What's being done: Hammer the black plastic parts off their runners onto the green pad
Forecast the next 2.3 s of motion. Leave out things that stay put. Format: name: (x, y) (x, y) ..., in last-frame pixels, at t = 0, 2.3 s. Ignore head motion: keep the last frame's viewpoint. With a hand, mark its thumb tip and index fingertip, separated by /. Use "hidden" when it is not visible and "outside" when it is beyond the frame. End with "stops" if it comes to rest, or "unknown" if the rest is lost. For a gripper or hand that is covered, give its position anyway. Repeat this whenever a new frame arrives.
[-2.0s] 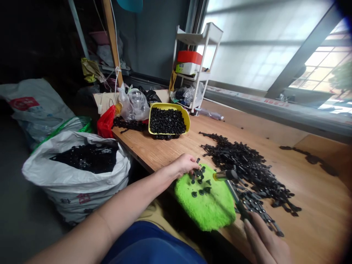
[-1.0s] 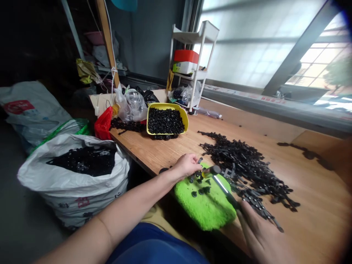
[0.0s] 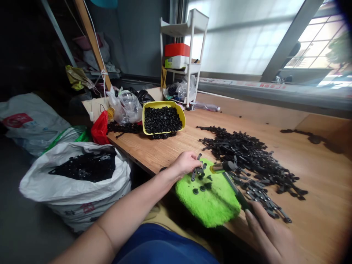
black plastic runner with round parts: (198, 169) (190, 172)
left hand: (203, 166)/(200, 165) (191, 171)/(189, 165)
right hand: (250, 218)/(245, 206) (256, 227)/(247, 214)

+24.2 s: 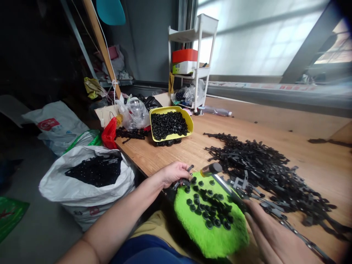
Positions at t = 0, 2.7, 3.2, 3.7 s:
small hammer with yellow tip: hidden (214, 185) (217, 191) (220, 198)
black plastic runner with round parts: (182, 182) (181, 179) (180, 189) (182, 188)
left hand: (194, 179)/(193, 176) (193, 172)/(193, 170) (189, 182)/(194, 181) (190, 182)/(196, 181)

